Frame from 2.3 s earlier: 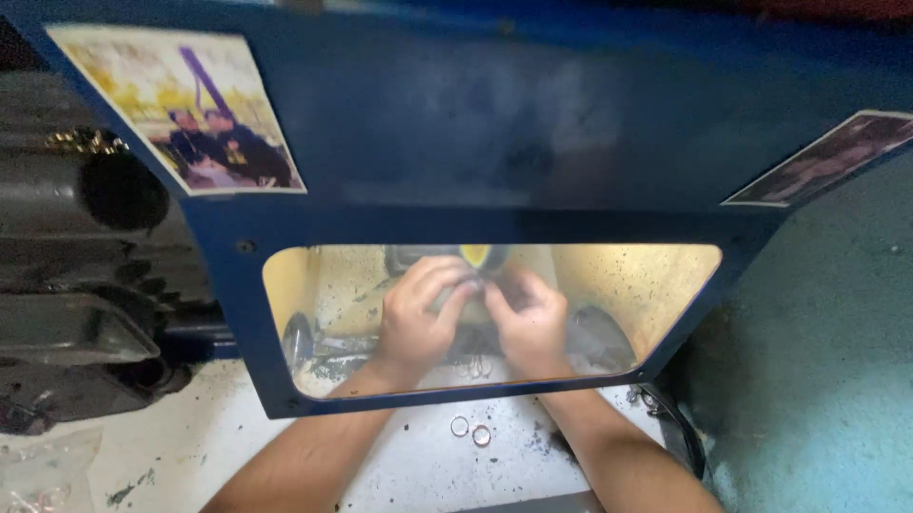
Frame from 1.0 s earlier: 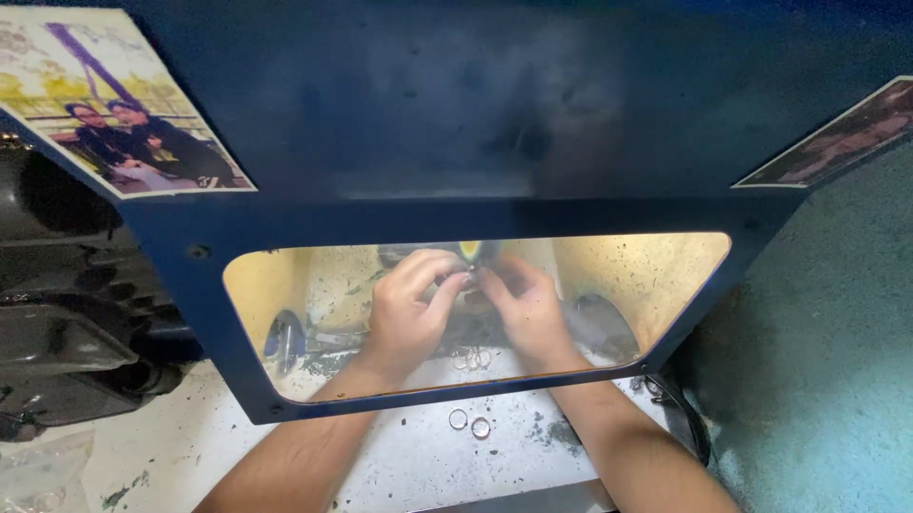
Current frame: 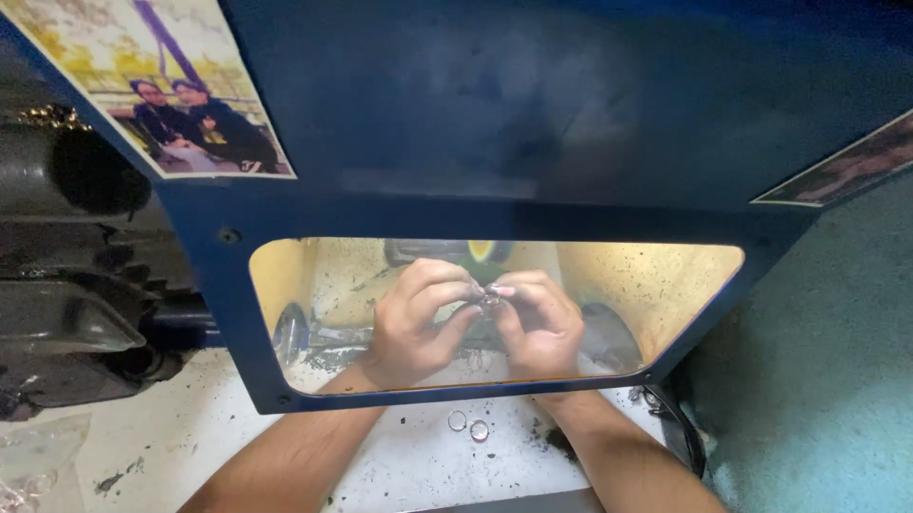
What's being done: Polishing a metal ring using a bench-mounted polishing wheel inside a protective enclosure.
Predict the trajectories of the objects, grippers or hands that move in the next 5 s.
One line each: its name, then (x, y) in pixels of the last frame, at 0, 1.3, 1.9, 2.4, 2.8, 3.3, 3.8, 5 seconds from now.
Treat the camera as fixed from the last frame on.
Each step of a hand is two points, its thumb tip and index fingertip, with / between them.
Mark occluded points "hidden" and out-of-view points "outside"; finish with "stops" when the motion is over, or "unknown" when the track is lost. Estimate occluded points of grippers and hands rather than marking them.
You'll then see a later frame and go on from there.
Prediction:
silver metal ring: (488, 298) (486, 280) (480, 270) (481, 272) (488, 283) (487, 285) (474, 266) (483, 280)
left hand: (482, 300)/(478, 294) (479, 283)/(483, 275) (472, 272)/(478, 269) (472, 273)/(479, 269) (484, 292)/(482, 284) (480, 283)/(483, 275) (466, 263)/(470, 264) (477, 285)/(477, 280)
right hand: (494, 296)/(491, 290) (485, 281)/(492, 277) (478, 267)/(481, 264) (488, 272)/(492, 268) (484, 285)/(494, 282) (495, 282)/(496, 275) (476, 258)/(474, 271) (487, 281)/(491, 274)

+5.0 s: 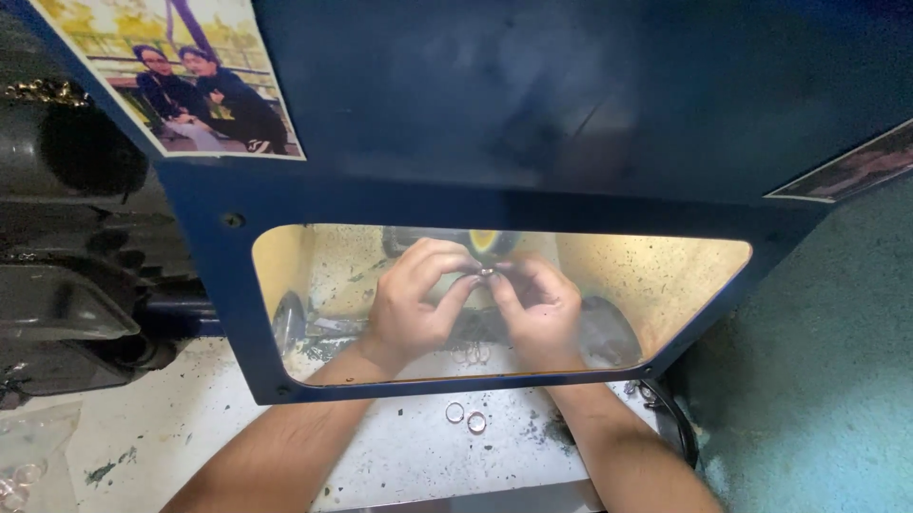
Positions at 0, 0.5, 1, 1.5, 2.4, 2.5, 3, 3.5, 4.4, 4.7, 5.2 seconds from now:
silver metal ring: (485, 271) (474, 255) (491, 279) (483, 279) (479, 257) (477, 255) (474, 257) (481, 284) stops
left hand: (479, 275)/(480, 270) (466, 252)/(472, 255) (483, 278)/(484, 272) (468, 271)/(477, 266) (477, 255)/(488, 257) (476, 253)/(485, 253) (474, 256)/(485, 254) (475, 285)/(476, 272) (474, 273)/(477, 269) (479, 283)/(480, 279) (479, 284)/(478, 279)
right hand: (489, 272)/(493, 264) (475, 251)/(470, 250) (490, 278)/(491, 270) (488, 280)/(492, 270) (474, 265)/(486, 261) (476, 260)/(489, 260) (472, 262)/(483, 263) (486, 285)/(490, 280) (482, 277)/(488, 269) (488, 283)/(494, 278) (491, 280)/(492, 270)

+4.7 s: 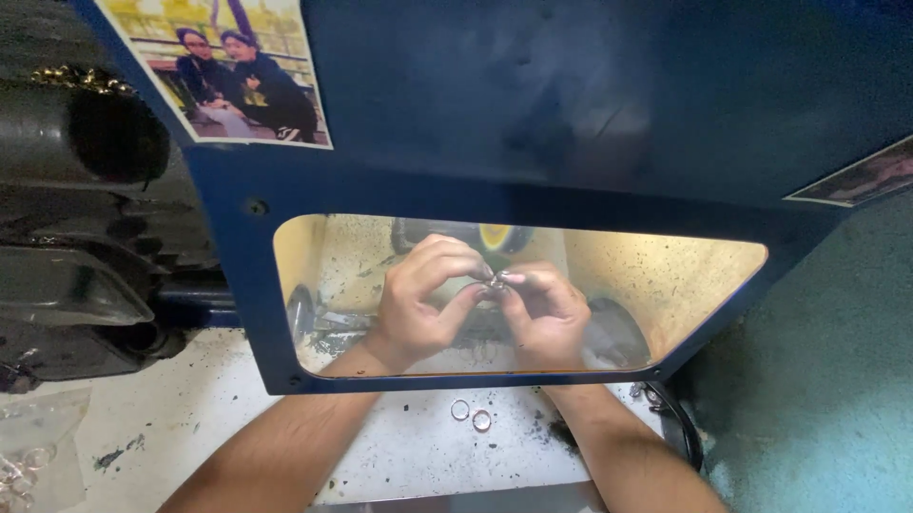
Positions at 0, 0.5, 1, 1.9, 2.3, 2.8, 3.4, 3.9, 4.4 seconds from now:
silver metal ring: (495, 284) (494, 280) (493, 279) (488, 260) (484, 256) (500, 266) (496, 281) (492, 257) (486, 254)
left hand: (489, 282)/(491, 278) (490, 283)/(490, 278) (487, 281)/(489, 279) (480, 259)/(485, 256) (476, 250)/(481, 252) (494, 267)/(495, 264) (485, 272)/(493, 273) (488, 255)/(500, 259) (483, 248)/(494, 252)
right hand: (498, 282)/(504, 278) (500, 279)/(501, 270) (503, 280)/(502, 271) (488, 258)/(484, 261) (488, 250)/(480, 259) (500, 267)/(497, 270) (498, 284)/(503, 273) (485, 268)/(488, 267) (476, 258)/(483, 261)

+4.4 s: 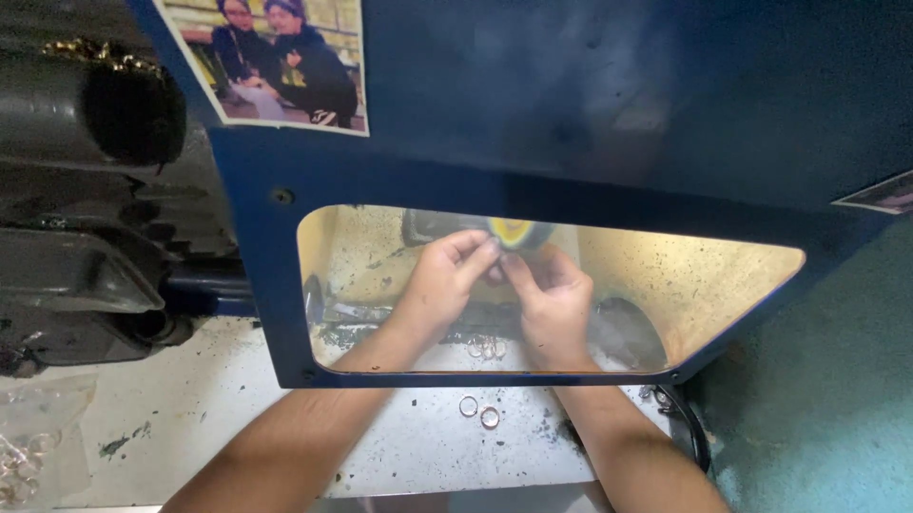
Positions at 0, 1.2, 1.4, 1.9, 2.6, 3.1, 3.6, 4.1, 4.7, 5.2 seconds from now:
silver metal ring: (501, 248) (498, 246) (499, 246) (504, 254) (513, 274) (513, 271) (505, 254) (501, 249) (515, 280) (514, 273)
left hand: (498, 242)/(509, 246) (493, 248)/(495, 246) (493, 247)/(494, 246) (497, 256)/(500, 255) (507, 275)/(511, 268) (501, 266)/(512, 265) (497, 253)/(504, 254) (492, 246)/(500, 250) (509, 279)/(514, 273) (504, 270)/(513, 264)
right hand: (492, 252)/(499, 255) (497, 241)/(492, 245) (500, 241)/(494, 247) (506, 254)/(503, 256) (516, 273)/(523, 269) (518, 274)/(525, 269) (511, 257)/(510, 254) (502, 247)/(500, 254) (521, 281)/(525, 278) (521, 277)/(525, 271)

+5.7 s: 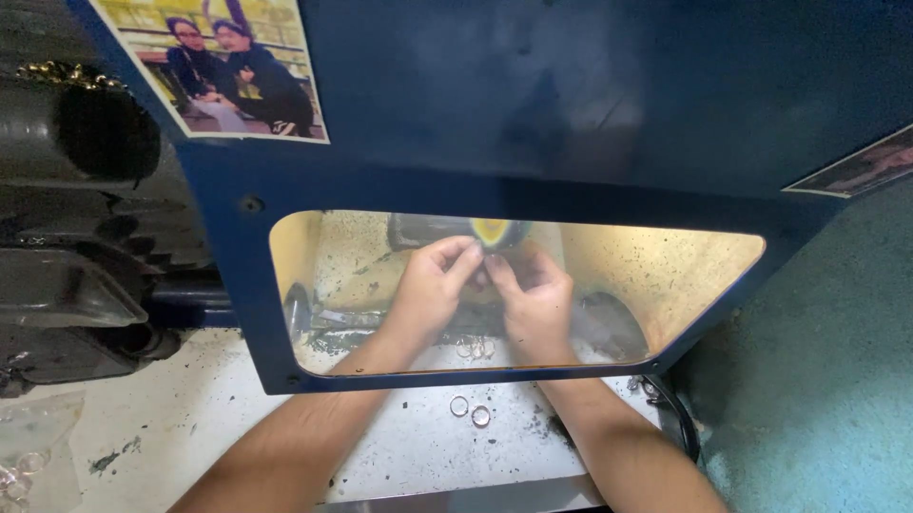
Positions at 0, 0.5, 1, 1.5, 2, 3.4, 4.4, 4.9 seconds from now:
silver metal ring: (484, 251) (484, 253) (488, 264) (480, 249) (470, 369) hidden hidden hidden
silver metal ring: (459, 406) (459, 406) (459, 406) (459, 406) (459, 406) (459, 406) (485, 263) (440, 224)
left hand: (479, 248)/(492, 251) (481, 252)/(496, 257) (480, 258)/(485, 251) (470, 250)/(475, 242) (447, 240)/(464, 242) (453, 246)/(465, 241) (482, 267)/(482, 246) (439, 229)/(438, 221)
right hand: (487, 249)/(492, 251) (488, 264)/(493, 264) (495, 264)/(501, 259) (482, 255)/(478, 256) (472, 371)/(458, 376) (485, 311)/(493, 300) (478, 269)/(492, 266) (479, 274)/(475, 252)

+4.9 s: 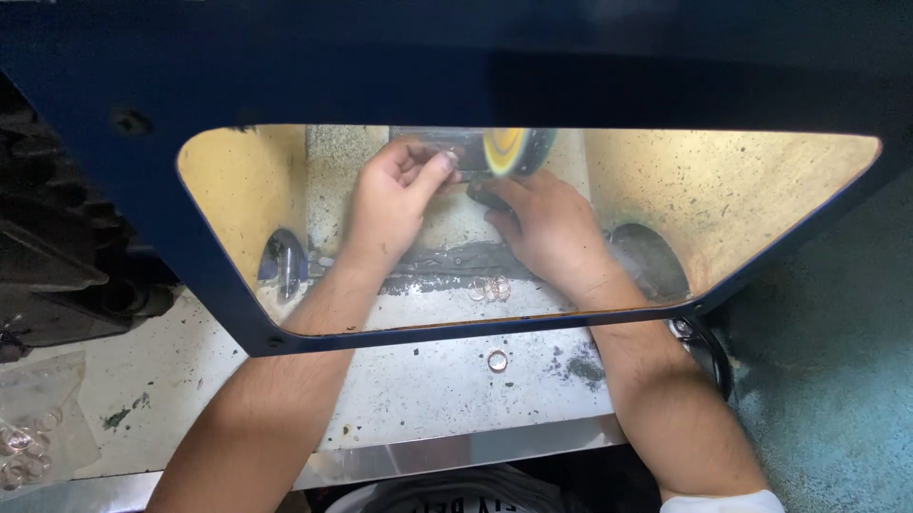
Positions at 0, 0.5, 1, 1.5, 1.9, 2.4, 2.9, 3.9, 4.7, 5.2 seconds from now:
silver metal ring: (448, 157) (435, 145) (430, 148) (426, 145) (436, 149) (440, 152) (465, 169) (499, 185) (487, 174) (503, 198)
green polishing compound bar: (489, 195) (501, 208) (500, 211) (497, 202) (505, 202) (514, 201) (497, 206) hidden hidden hidden
left hand: (446, 163)/(444, 153) (435, 147)/(437, 146) (427, 144)/(437, 150) (422, 148)/(442, 163) (438, 153)/(432, 143) (442, 149)/(432, 145) (467, 175)/(469, 161) (501, 185)/(506, 179) (488, 183)/(499, 179) (499, 201)/(495, 182)
right hand: (494, 214)/(489, 188) (504, 229)/(498, 184) (473, 211)/(478, 181) (455, 220)/(482, 177) (468, 209)/(498, 175) (488, 206)/(517, 178) (491, 213)/(496, 187) (502, 183)/(501, 181) (498, 178)/(495, 176) (506, 200)/(511, 187)

